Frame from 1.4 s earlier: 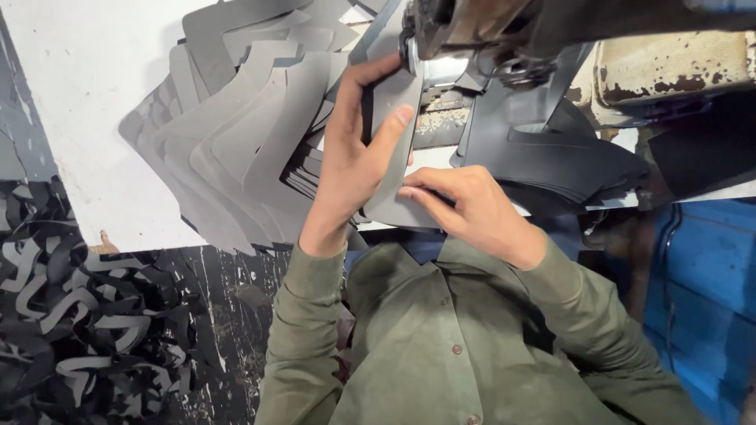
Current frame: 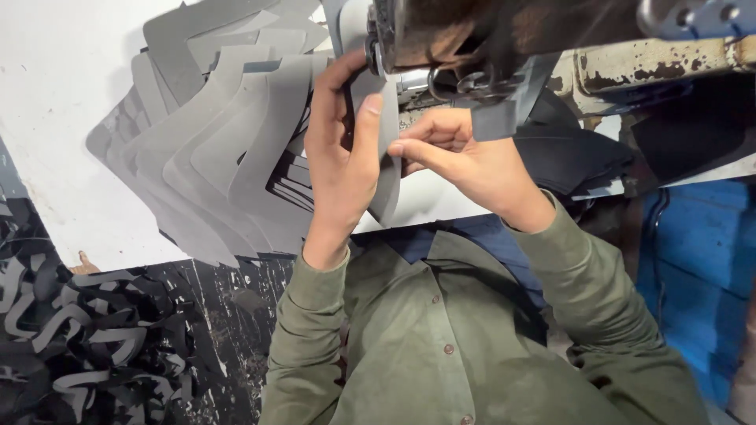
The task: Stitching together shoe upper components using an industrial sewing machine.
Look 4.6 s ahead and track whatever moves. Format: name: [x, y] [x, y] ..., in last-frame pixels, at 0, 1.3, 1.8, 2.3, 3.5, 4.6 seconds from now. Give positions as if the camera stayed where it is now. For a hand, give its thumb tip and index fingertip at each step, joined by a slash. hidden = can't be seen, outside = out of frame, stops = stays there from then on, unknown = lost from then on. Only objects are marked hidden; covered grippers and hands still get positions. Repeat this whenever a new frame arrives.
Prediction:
layered grey and black shoe upper piece: [376, 89] [345, 44] hidden hidden hidden hidden
grey V-shaped lining piece: [254, 177] [254, 177] [225, 177] [346, 186] [361, 216] [371, 152]
black leather shoe upper piece: [537, 136] [537, 136] [433, 171] [346, 244] [338, 248] [349, 181]
left hand: [375, 95]/[363, 61] [354, 66]/[342, 38] [262, 205]/[238, 194] [336, 197]/[338, 179] [367, 118]/[368, 90] [392, 173]/[368, 133]
right hand: [404, 146]/[399, 148] [477, 146]/[504, 131] [456, 168]/[454, 165] [371, 211]/[367, 202] [376, 238]/[373, 237] [411, 141]/[412, 130]

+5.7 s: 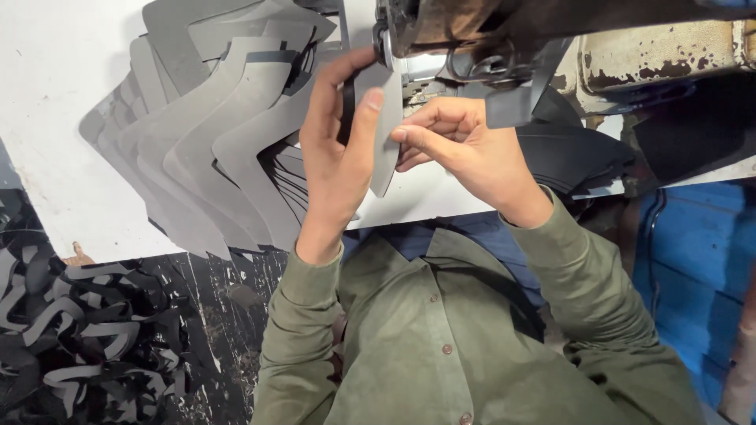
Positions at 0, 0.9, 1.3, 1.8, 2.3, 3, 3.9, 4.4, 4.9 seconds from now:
grey V-shaped lining piece: [376, 89] [361, 19] hidden hidden hidden hidden hidden hidden hidden
grey V-shaped lining piece: [236, 148] [236, 148] [251, 142] [308, 201] [386, 228] [368, 210] [379, 190] [382, 136] [403, 87]
black leather shoe upper piece: [543, 142] [543, 142] [491, 132] [392, 148] [371, 260] [348, 230] [345, 107] [358, 159] [403, 123]
left hand: [374, 97]/[365, 63] [368, 30]/[362, 10] [260, 163]/[229, 125] [288, 190]/[285, 180] [345, 141]/[377, 119] [376, 101]/[373, 73] [388, 95]/[366, 62] [396, 147]/[372, 108] [378, 76]/[367, 44]
right hand: [408, 132]/[398, 134] [456, 113]/[455, 96] [510, 115]/[514, 109] [407, 170]/[405, 160] [412, 243]/[408, 234] [382, 223]/[378, 218] [404, 182]/[399, 175] [417, 121]/[425, 107] [439, 99]/[453, 85]

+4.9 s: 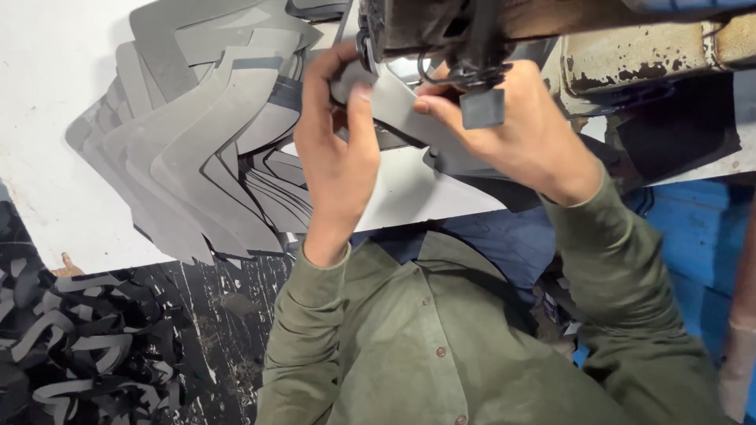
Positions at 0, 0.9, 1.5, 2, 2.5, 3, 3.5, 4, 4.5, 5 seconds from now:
grey V-shaped lining piece: [384, 94] [357, 95] [342, 68] hidden hidden hidden hidden hidden hidden hidden
black leather shoe upper piece: [384, 128] [331, 95] [326, 71] hidden hidden hidden hidden hidden hidden hidden
grey V-shaped lining piece: [183, 159] [183, 159] [183, 159] [172, 176] [289, 223] [363, 255] [352, 229] [347, 221] [358, 204] [360, 151]
black leather shoe upper piece: [463, 153] [463, 153] [463, 153] [466, 147] [368, 173] [354, 282] [333, 253] [325, 239] [326, 126] [343, 177]
left hand: [361, 85]/[350, 56] [356, 124]/[348, 86] [357, 73]/[351, 55] [258, 141]/[229, 107] [263, 202]/[261, 188] [316, 158]/[343, 129] [359, 138]/[361, 105] [353, 86]/[350, 76] [367, 98]/[351, 74] [386, 165]/[362, 127]
right hand: [420, 106]/[432, 93] [388, 121]/[385, 121] [388, 105]/[382, 106] [481, 141]/[500, 130] [398, 185]/[394, 178] [397, 255]/[396, 248] [367, 242]/[367, 238] [368, 222]/[364, 220] [385, 197]/[380, 192] [395, 140]/[400, 128]

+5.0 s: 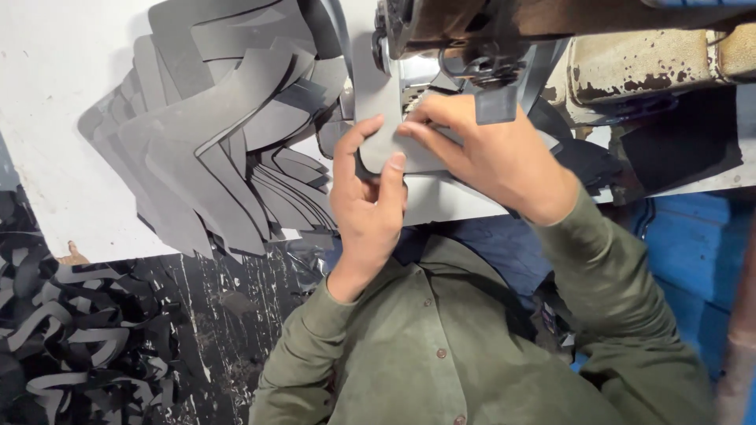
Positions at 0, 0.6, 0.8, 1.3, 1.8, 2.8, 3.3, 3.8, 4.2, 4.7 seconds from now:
grey V-shaped lining piece: [380, 139] [408, 94] [402, 92] [389, 80] [376, 70] hidden hidden hidden hidden hidden
black leather shoe upper piece: [361, 165] [400, 130] [370, 84] [359, 97] [352, 79] hidden hidden hidden hidden hidden
dark grey V-shaped lining piece: hidden hidden hidden hidden hidden [47, 31] [350, 159] [389, 216] [379, 202] [370, 195]
black leather shoe upper piece: [480, 157] [480, 157] [480, 157] [480, 157] [480, 157] [465, 125] [370, 212] [375, 253] [357, 232] [351, 225]
left hand: [401, 159]/[379, 120] [380, 80]/[369, 45] [383, 77]/[371, 41] [380, 102]/[374, 71] [378, 80]/[371, 57] [125, 50]/[104, 32] [343, 182]/[350, 177] [360, 141]/[389, 121] [389, 128]/[381, 85] [380, 89]/[371, 70]
right hand: [412, 133]/[417, 122] [433, 108]/[447, 92] [419, 132]/[419, 129] [411, 130]/[403, 132] [409, 99]/[399, 103] [484, 131]/[488, 124] [374, 192]/[368, 183] [418, 241]/[411, 234] [384, 231]/[388, 226] [381, 217]/[378, 214]

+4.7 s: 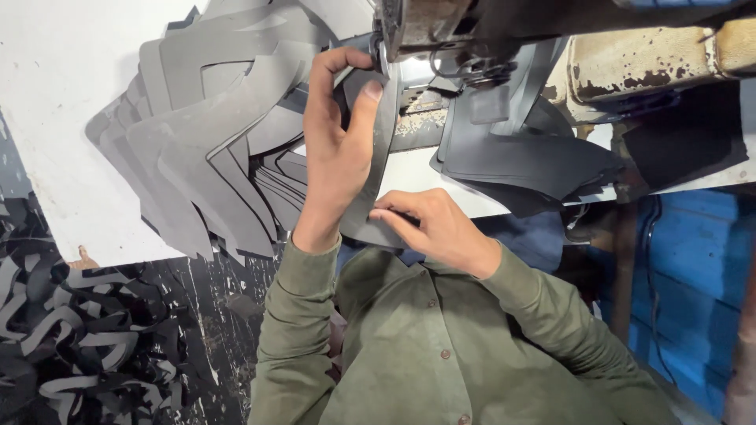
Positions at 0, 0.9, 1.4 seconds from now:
dark grey V-shaped lining piece: [369, 195] [376, 185] [381, 135]
black leather shoe upper piece: [348, 224] [346, 110] [359, 157]
left hand: [376, 88]/[367, 70] [387, 95]/[370, 66] [396, 151]/[374, 112]
right hand: [380, 217]/[376, 213] [400, 184]/[397, 178] [414, 125]/[416, 119]

